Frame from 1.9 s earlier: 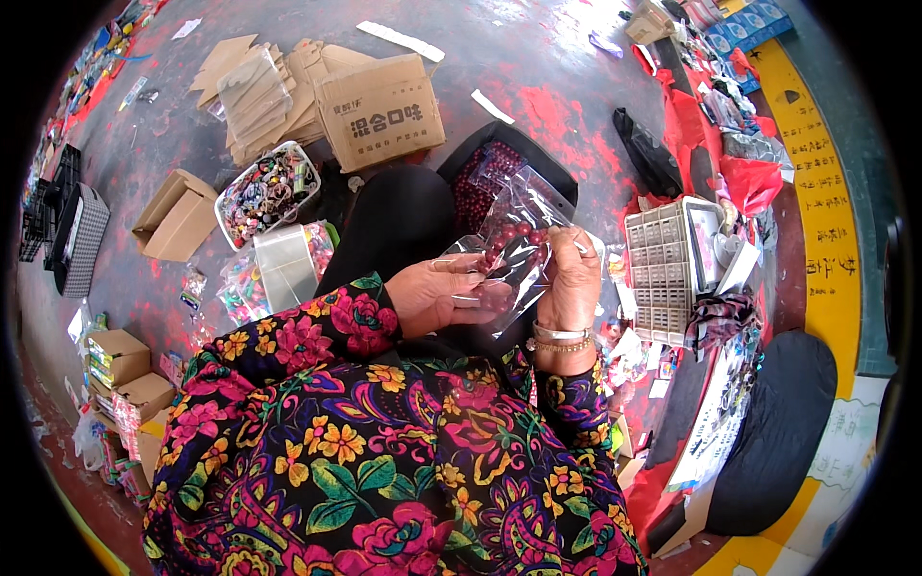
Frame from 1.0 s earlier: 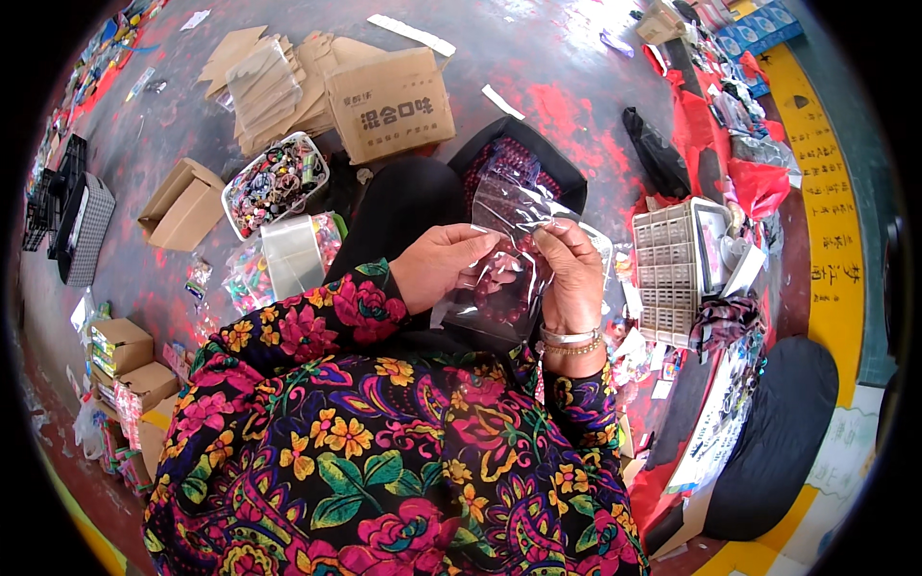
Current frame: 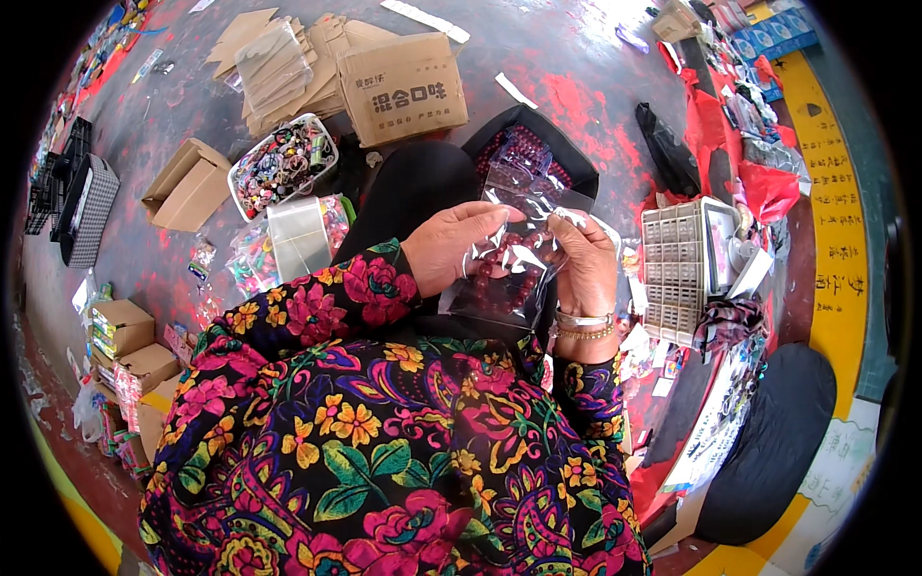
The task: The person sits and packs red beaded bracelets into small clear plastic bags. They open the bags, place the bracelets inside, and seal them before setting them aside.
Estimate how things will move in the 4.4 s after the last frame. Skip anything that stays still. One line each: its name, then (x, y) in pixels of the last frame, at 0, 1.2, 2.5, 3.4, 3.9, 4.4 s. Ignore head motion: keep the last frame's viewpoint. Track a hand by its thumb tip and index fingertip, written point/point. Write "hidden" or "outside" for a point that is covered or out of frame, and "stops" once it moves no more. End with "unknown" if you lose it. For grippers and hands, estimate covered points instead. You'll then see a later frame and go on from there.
clear bag with red bead bracelet: (511, 252) (528, 191) (524, 211) (517, 203) (520, 201) (519, 195)
left hand: (499, 216)/(518, 222) (451, 152)/(483, 148) (479, 186)/(493, 199) (474, 204)/(495, 192) (472, 189)/(482, 205) (471, 192)/(486, 203)
right hand: (552, 221)/(553, 213) (574, 226)/(572, 207) (581, 204)/(570, 202) (584, 209)/(587, 193) (594, 204)/(597, 185) (596, 205)/(593, 182)

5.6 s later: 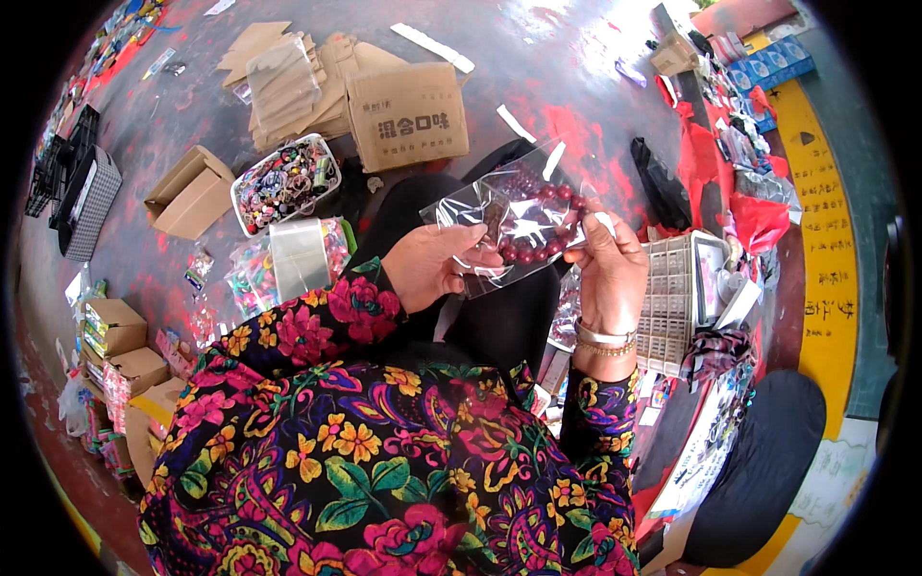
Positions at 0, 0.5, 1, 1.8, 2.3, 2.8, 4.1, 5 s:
clear bag with red bead bracelet: (516, 220) (512, 221) (487, 199) (482, 259) (484, 256) (489, 247) (492, 205) (510, 241)
left hand: (475, 228)/(486, 243) (472, 230)/(483, 244) (444, 209)/(460, 220) (453, 243)/(452, 254) (446, 239)/(457, 247) (456, 235)/(462, 252) (455, 210)/(469, 212) (476, 191)/(507, 211)
right hand: (593, 218)/(587, 203) (590, 200)/(591, 234) (566, 172)/(567, 203) (531, 264)/(516, 259) (541, 249)/(528, 248) (535, 251)/(528, 231) (560, 258)/(548, 225) (541, 260)/(526, 246)

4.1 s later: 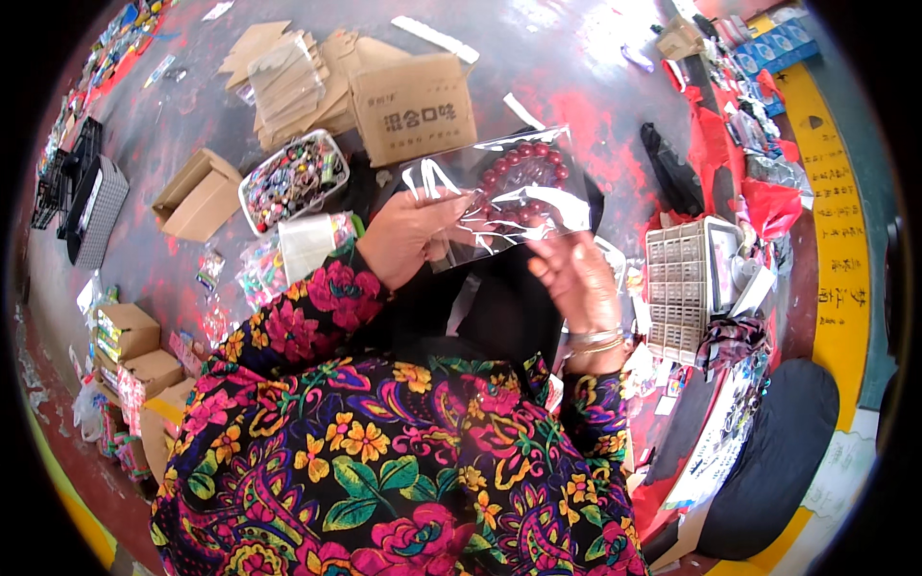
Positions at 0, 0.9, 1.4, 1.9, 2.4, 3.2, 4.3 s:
clear bag with red bead bracelet: (498, 194) (519, 231) (502, 235) (496, 240) (503, 237) (507, 237) (518, 245)
left hand: (461, 201)/(475, 203) (481, 181)/(515, 200) (482, 183)/(517, 197) (474, 184)/(510, 192) (482, 200)/(504, 208) (489, 204)/(513, 213) (499, 230)/(506, 239)
right hand: (571, 247)/(558, 213) (551, 249)/(536, 235) (532, 240)/(516, 239) (524, 243)/(509, 238) (538, 234)/(521, 231) (530, 241)/(534, 237) (548, 228)/(534, 225)

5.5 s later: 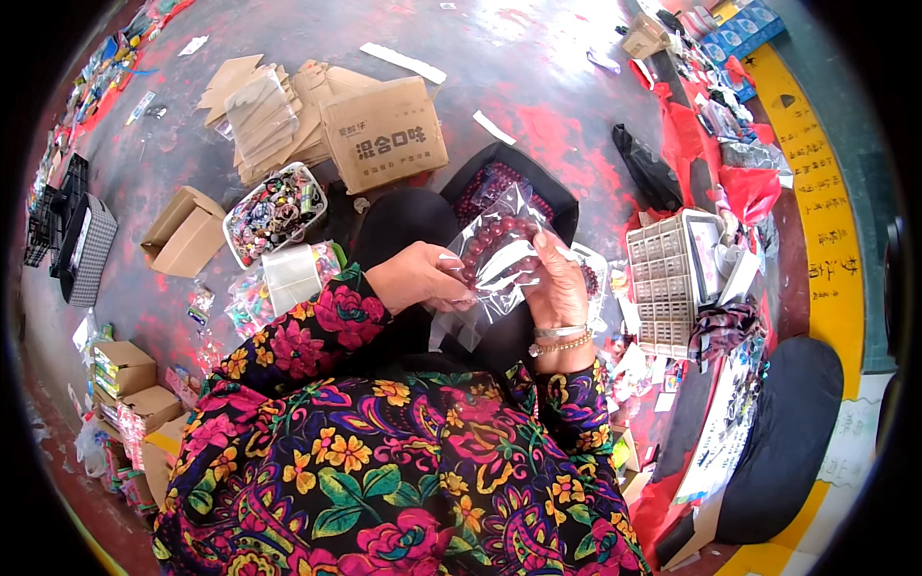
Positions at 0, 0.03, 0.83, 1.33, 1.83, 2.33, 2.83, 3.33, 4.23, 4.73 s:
clear bag with red bead bracelet: (496, 259) (495, 261) (493, 257) (492, 265) (488, 265) (485, 255) (512, 265) (535, 224) (519, 233) (517, 231)
left hand: (470, 295)/(473, 292) (472, 297)/(474, 294) (466, 292)/(476, 281) (461, 301)/(478, 275) (468, 244)/(486, 248) (461, 231)/(477, 233) (493, 229)/(508, 231) (509, 177)/(525, 183) (499, 195)/(515, 197) (495, 195)/(512, 196)
right hand: (539, 239)/(528, 231) (542, 237)/(531, 230) (542, 235)/(541, 227) (541, 236)/(540, 230) (539, 232)/(524, 221) (511, 252)/(498, 243) (526, 274)/(517, 266) (589, 289)/(544, 267) (536, 274)/(525, 273) (536, 273)/(531, 263)

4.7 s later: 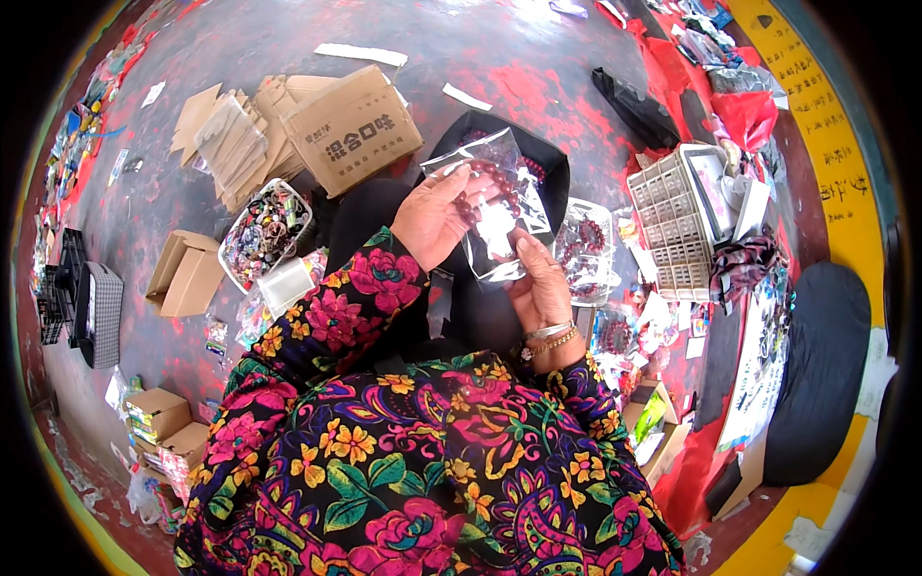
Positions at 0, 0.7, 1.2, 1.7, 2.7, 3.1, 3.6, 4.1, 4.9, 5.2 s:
clear bag with red bead bracelet: (490, 203) (559, 233) (622, 289) (597, 261) (587, 262) stops
clear bag with red bead bracelet: (588, 236) (588, 236) (588, 236) (588, 236) (588, 236) (588, 236) (588, 236) (588, 236) (586, 217) (602, 209)
left hand: (460, 170)/(479, 167) (446, 172)/(469, 171) (401, 213)/(405, 196) (411, 221)/(416, 203) (400, 225)/(407, 207) (401, 225)/(407, 207) (398, 226)/(405, 209) (396, 228)/(405, 210) (407, 220)/(418, 201) (407, 216)/(417, 198)
right hand: (523, 243)/(517, 233) (567, 270)/(565, 265) (617, 308)/(615, 306) (588, 281)/(580, 275) (580, 280)/(568, 272) (561, 278)/(550, 278) (583, 248)/(574, 251) (598, 245)/(603, 251) (588, 234)/(596, 236) (606, 226)/(610, 227)

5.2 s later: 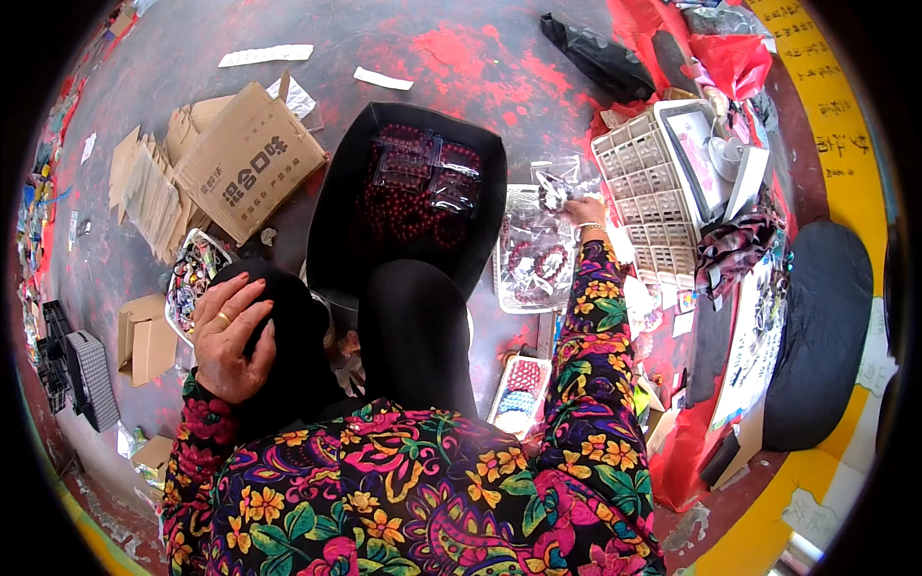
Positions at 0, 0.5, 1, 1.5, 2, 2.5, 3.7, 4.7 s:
clear bag with red bead bracelet: (556, 190) (547, 199) (537, 203) (542, 206) (520, 228) hidden hidden hidden
left hand: (263, 324)/(264, 303) (262, 328)/(264, 307) (273, 317)/(276, 293) (276, 312)/(277, 290) (255, 292)/(240, 263) (236, 273)/(233, 242) (278, 403)/(248, 355) (225, 338)/(225, 344)
right hand: (565, 205)/(571, 204) (575, 202)/(572, 196) (537, 205)/(535, 204) (528, 227)/(528, 218) (488, 303)/(474, 302) (486, 297)/(495, 278) (403, 263)/(395, 233) (454, 225)/(445, 213)

